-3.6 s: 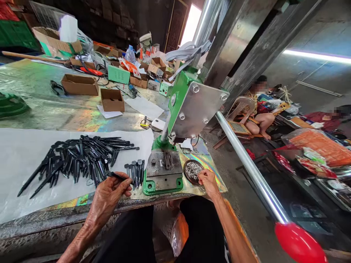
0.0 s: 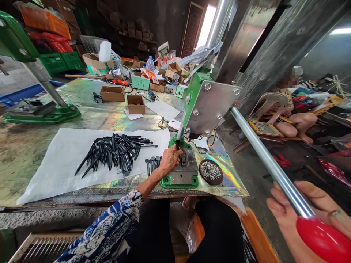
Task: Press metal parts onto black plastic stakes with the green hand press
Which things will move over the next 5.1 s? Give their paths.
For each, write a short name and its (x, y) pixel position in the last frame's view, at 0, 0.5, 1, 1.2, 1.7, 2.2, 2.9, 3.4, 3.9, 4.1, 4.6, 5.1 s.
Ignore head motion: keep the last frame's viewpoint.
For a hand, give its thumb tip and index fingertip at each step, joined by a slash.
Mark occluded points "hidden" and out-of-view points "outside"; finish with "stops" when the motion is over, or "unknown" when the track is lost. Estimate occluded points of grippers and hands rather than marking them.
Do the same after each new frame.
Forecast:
steel press lever with red knob: hidden (284, 181) (261, 172) (248, 171) (234, 166) (227, 160) (227, 161) (229, 159) (227, 158) (229, 160) (231, 161) (239, 164)
black plastic stake: (178, 147) (181, 150) (186, 148) (187, 148) (188, 149) (183, 152) (183, 150) (185, 149) (182, 147) (182, 147) (183, 147) (169, 146)
left hand: (182, 151)/(181, 153) (183, 154)/(183, 156) (184, 154)/(184, 153) (184, 154)/(184, 153) (185, 154)/(185, 154) (184, 154)/(185, 153) (184, 153)/(186, 152) (183, 153)/(184, 151) (182, 151)/(183, 151) (182, 151)/(183, 151) (181, 152)/(183, 151) (172, 152)/(172, 154)

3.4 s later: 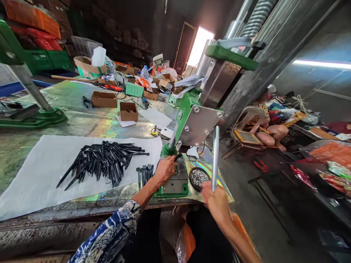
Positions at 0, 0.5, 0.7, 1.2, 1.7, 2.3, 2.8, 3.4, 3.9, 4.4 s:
steel press lever with red knob: (215, 168) (223, 170) (226, 172) (224, 171) (221, 175) (217, 181) (219, 182) (218, 180) (217, 181) hidden
black plastic stake: (177, 158) (174, 156) (174, 156) (175, 156) (161, 156) (138, 174) (140, 178) stops
black plastic stake: hidden hidden hidden hidden hidden hidden hidden hidden (125, 159) (118, 170)
left hand: (174, 162)/(175, 160) (173, 160)/(175, 160) (173, 161)/(174, 160) (173, 161)/(174, 160) (164, 161)/(164, 164) (140, 181)/(139, 177) (144, 181)/(143, 177) (127, 165)/(130, 162) (128, 166)/(131, 159) (127, 175)/(125, 168)
right hand: (209, 192)/(205, 187) (213, 191)/(210, 185) (214, 192)/(210, 185) (213, 191)/(210, 186) (212, 192)/(212, 188) (209, 195)/(211, 189) stops

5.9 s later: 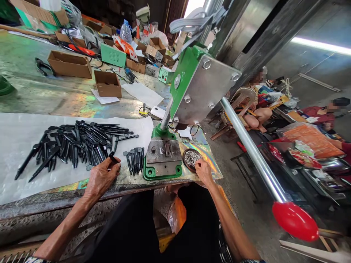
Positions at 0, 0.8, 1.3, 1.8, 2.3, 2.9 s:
black plastic stake: (113, 159) (137, 163) (164, 187) (166, 189) (166, 190) (162, 188)
small metal pin: hidden (194, 165) (190, 178) (182, 200) (182, 201) (178, 201)
left hand: (122, 164)/(120, 162) (149, 169)/(147, 167) (176, 195)/(174, 192) (179, 198)/(175, 192) (176, 194)/(171, 188) (171, 193)/(169, 188)
right hand: (197, 164)/(195, 166) (194, 167)/(192, 168) (172, 204)/(172, 205) (190, 199)/(187, 201) (190, 202)/(189, 206) (183, 202)/(180, 198)

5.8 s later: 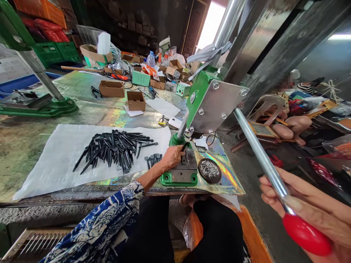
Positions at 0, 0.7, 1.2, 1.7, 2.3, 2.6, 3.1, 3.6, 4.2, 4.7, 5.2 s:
steel press lever with red knob: (274, 179) (237, 166) (237, 161) (232, 160) (238, 165) (235, 164) (235, 166) (235, 166) (233, 165) (256, 171) (284, 179)
black plastic stake: (184, 148) (187, 147) (193, 146) (185, 146) (187, 146) (184, 147) (146, 162) (150, 165) stops
black plastic stake: (149, 145) (149, 145) (149, 145) (149, 145) (149, 145) (149, 145) (149, 145) (149, 145) (150, 144) (139, 141) (134, 167)
left hand: (182, 153)/(184, 155) (184, 154)/(185, 154) (187, 153)/(189, 153) (184, 152)/(184, 154) (182, 155)/(184, 153) (183, 154)/(183, 153) (147, 170)/(147, 167) (154, 170)/(152, 163) (146, 147)/(148, 147) (139, 147)/(140, 149) (142, 168)/(138, 172)
right hand: (283, 197)/(272, 176) (222, 177)/(223, 177) (220, 170)/(222, 171) (220, 174)/(220, 173) (222, 181)/(225, 176) (219, 179)/(222, 175) stops

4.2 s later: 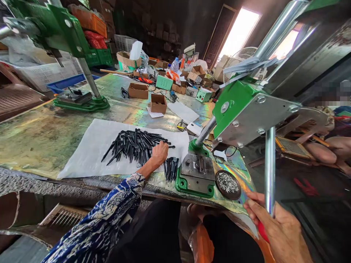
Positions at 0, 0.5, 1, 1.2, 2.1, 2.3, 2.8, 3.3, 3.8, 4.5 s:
steel press lever with red knob: (270, 186) (302, 200) (344, 218) stops
black plastic stake: (168, 146) (160, 142) (155, 167) (159, 169) (163, 176) (164, 177) (171, 180) (193, 190) (198, 199) (192, 192)
small metal pin: hidden hidden hidden hidden hidden hidden (235, 190) (220, 201) (210, 213) (203, 205)
left hand: (164, 149)/(166, 148) (159, 148)/(159, 150) (162, 169)/(157, 172) (165, 171)/(160, 170) (171, 182)/(164, 179) (173, 183)/(166, 180) (180, 186)/(173, 185) (202, 194)/(195, 194) (207, 201)/(200, 198) (202, 199)/(198, 196)

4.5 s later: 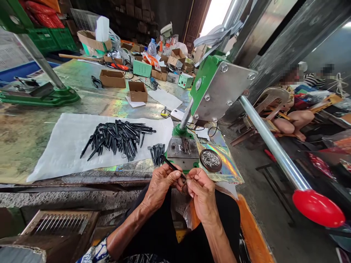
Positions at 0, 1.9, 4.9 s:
black plastic stake: (175, 169) (186, 136) (165, 132)
left hand: (183, 172)/(181, 171) (185, 142)/(186, 143) (167, 141)/(166, 144)
right hand: (188, 178)/(189, 176) (291, 174)/(277, 156) unknown

